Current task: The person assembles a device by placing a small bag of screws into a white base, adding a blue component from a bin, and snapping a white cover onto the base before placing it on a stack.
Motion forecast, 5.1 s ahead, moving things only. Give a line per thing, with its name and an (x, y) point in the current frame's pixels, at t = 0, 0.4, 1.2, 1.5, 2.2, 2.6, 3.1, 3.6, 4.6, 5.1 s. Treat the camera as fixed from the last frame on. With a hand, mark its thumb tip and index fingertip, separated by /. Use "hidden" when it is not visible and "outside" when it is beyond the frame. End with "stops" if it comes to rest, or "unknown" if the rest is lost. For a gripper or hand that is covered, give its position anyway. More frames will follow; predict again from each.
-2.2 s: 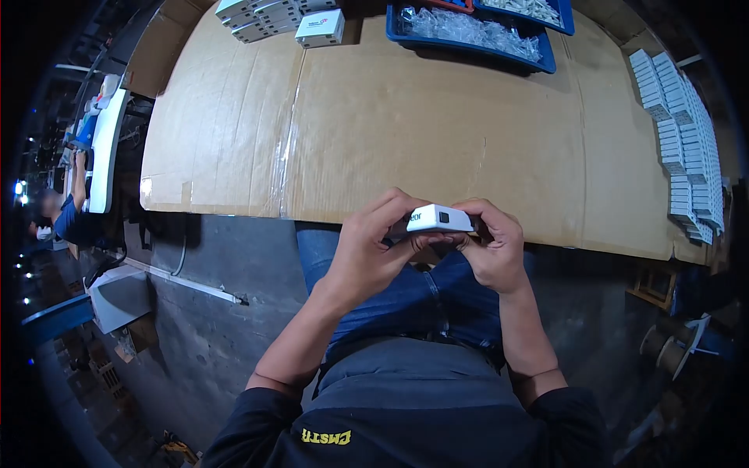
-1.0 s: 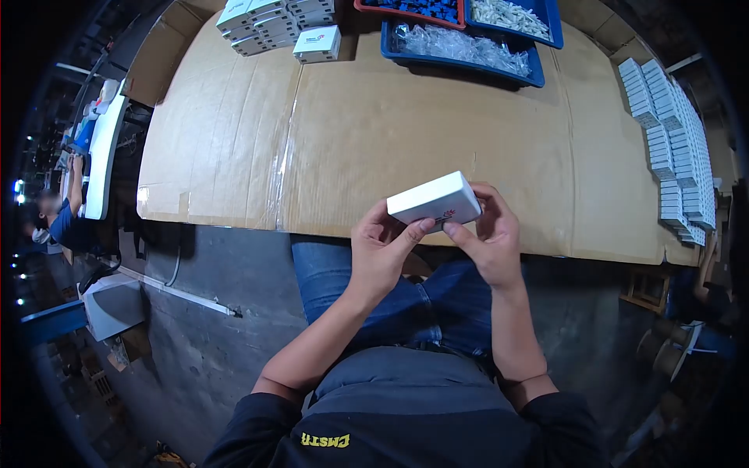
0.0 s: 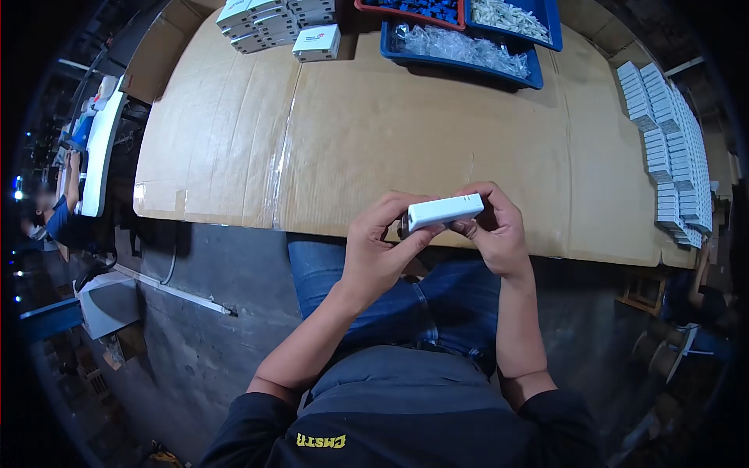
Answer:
white plastic terminal box with logo: (445, 213) (447, 203) (449, 234) (457, 210) (562, 255) (560, 369) (600, 370) (655, 243) (677, 135) (679, 134)
left hand: (433, 233)/(433, 207) (437, 233)/(431, 197) (410, 201)/(444, 206) (429, 215)/(442, 216) (438, 239)/(436, 216) (429, 238)/(434, 225) (436, 237)/(439, 225) (464, 228)/(471, 217) (505, 205)/(514, 195) (505, 206)/(513, 194)
right hand: (453, 224)/(459, 193) (468, 216)/(475, 188) (483, 235)/(479, 205) (489, 187)/(488, 165) (501, 225)/(549, 186) (507, 279)/(550, 256) (540, 322)/(564, 251) (625, 238)/(644, 227) (664, 128)/(679, 143) (663, 128)/(674, 139)

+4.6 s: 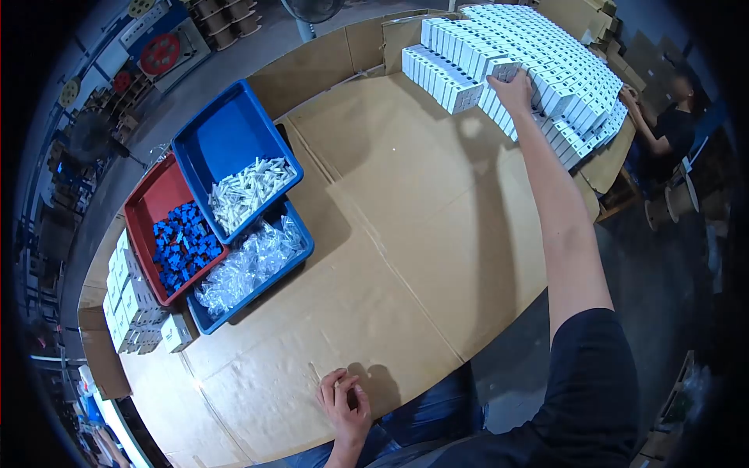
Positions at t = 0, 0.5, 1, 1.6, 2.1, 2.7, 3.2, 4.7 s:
white plastic terminal box with loose cover: hidden hidden hidden (111, 268) (111, 268) (111, 268) (113, 259) (308, 457)
left hand: (357, 390)/(356, 380) (357, 390)/(355, 380) (357, 397)/(354, 391) (288, 445)/(282, 438) (206, 446)/(199, 443) (207, 446)/(196, 440) (208, 445)/(196, 438) (285, 462)/(304, 432)
right hand: (488, 78)/(517, 70) (487, 79)/(510, 72) (464, 209)/(465, 195) (400, 413)/(397, 408) (252, 415)/(251, 400) (106, 273)/(100, 262) (116, 266)/(113, 252) (304, 456)/(282, 449)

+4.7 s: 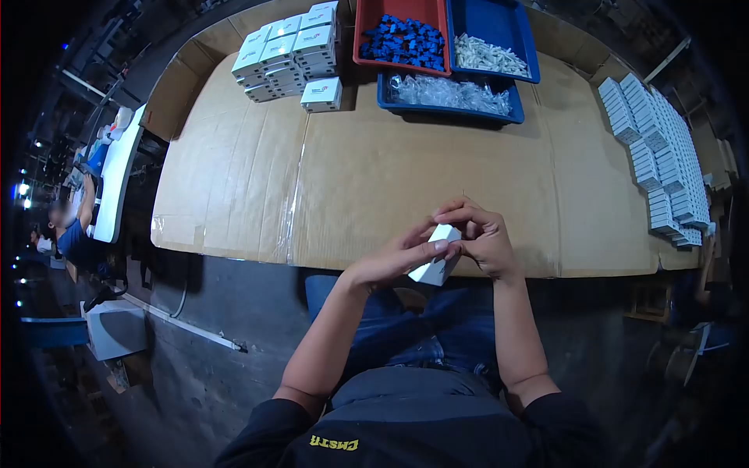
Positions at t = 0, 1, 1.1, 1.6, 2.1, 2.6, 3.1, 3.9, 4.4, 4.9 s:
white plastic terminal box with loose cover: (437, 255) (423, 223) (421, 224) (418, 227) (414, 230) (406, 225) (406, 229) (404, 239) (397, 243) (400, 249)
left hand: (441, 231)/(453, 227) (417, 209)/(437, 222) (414, 209)/(435, 219) (412, 214)/(430, 223) (406, 217)/(421, 214) (406, 225)/(392, 192) (409, 235)/(393, 198) (431, 275)/(392, 202) (406, 270)/(387, 210) (405, 268)/(390, 219)
right hand: (441, 248)/(438, 221) (430, 250)/(428, 203) (430, 250)/(426, 204) (433, 247)/(422, 207) (429, 242)/(417, 202) (416, 248)/(410, 217) (420, 252)/(412, 220) (407, 242)/(404, 221) (399, 249)/(397, 225) (410, 256)/(401, 232)

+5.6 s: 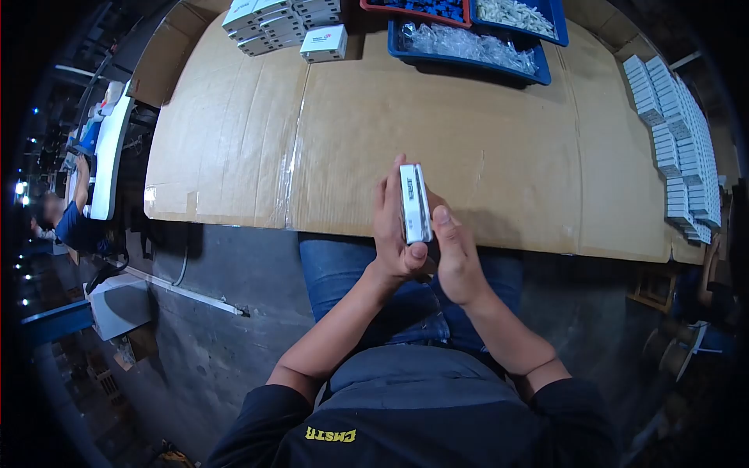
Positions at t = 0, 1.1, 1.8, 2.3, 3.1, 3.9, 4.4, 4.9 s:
white plastic terminal box with loose cover: (414, 204) (445, 196) (413, 189) (416, 195) (405, 185) (422, 198) (414, 191) (410, 199)
left hand: (429, 240)/(403, 163) (430, 206)/(440, 181) (410, 187)/(424, 182) (410, 192)/(432, 204) (393, 178)/(416, 177) (410, 189)/(403, 153) (419, 200)/(402, 153) (418, 209)/(391, 157)
right hand: (435, 213)/(416, 189) (469, 235)/(453, 162) (432, 215)/(429, 184) (437, 216)/(433, 187) (458, 186)/(445, 176) (428, 213)/(433, 182) (428, 225)/(428, 187) (438, 218)/(420, 188)

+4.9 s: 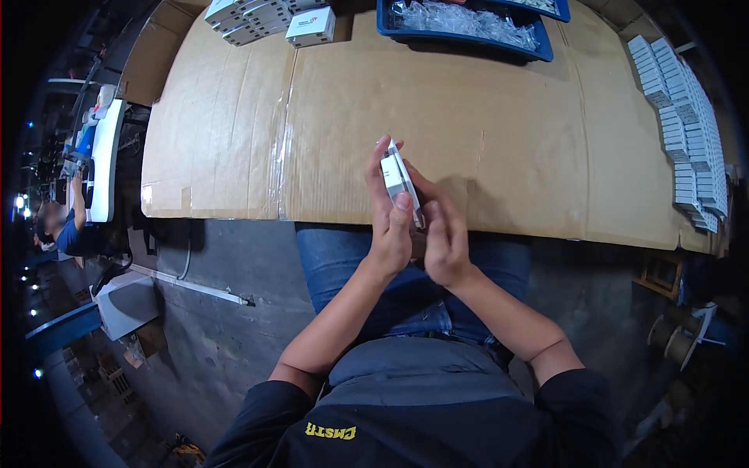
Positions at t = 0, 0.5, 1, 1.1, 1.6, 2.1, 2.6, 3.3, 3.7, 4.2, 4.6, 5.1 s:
white plastic terminal box with loose cover: (401, 185) (409, 189) (404, 198) (404, 201) (394, 210) (398, 184) (428, 200) (426, 194) (414, 198) (412, 205) (405, 193) (428, 192)
left hand: (409, 196)/(381, 140) (422, 219)/(394, 150) (395, 222)/(393, 164) (395, 226)/(390, 163) (384, 245)/(377, 170) (362, 176)/(393, 148) (404, 173)/(445, 181) (445, 241)/(405, 152) (452, 249)/(399, 153) (417, 233)/(397, 165) (403, 220)/(391, 156) (392, 173)/(435, 170)
right hand: (433, 205)/(413, 173) (407, 196)/(409, 169) (419, 207)/(404, 217) (418, 212)/(407, 191) (412, 217)/(399, 195) (414, 234)/(419, 174) (419, 236)/(428, 170) (426, 194)/(423, 163) (426, 193)/(409, 174) (433, 204)/(405, 227) (425, 197)/(408, 186) (419, 231)/(437, 161)

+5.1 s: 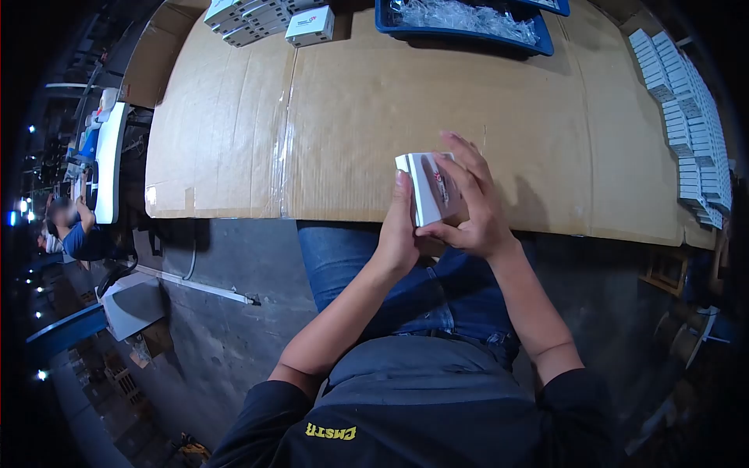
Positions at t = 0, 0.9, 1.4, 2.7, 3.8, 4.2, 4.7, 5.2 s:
white plastic terminal box with loose cover: (428, 188) (413, 168) (403, 165) (428, 174) (409, 180) (427, 196) (461, 216) (447, 205)
left hand: (392, 170)/(436, 166) (404, 166)/(421, 157) (398, 160)/(426, 171) (441, 207)/(404, 133) (402, 194)/(400, 140) (436, 240)/(415, 149) (477, 263)/(457, 161) (463, 232)/(442, 155)
right hand: (419, 227)/(437, 156) (443, 182)/(432, 144) (427, 188)/(423, 156) (435, 173)/(437, 159) (424, 212)/(425, 172) (447, 167)/(421, 167) (455, 188)/(431, 189) (454, 174)/(424, 184)

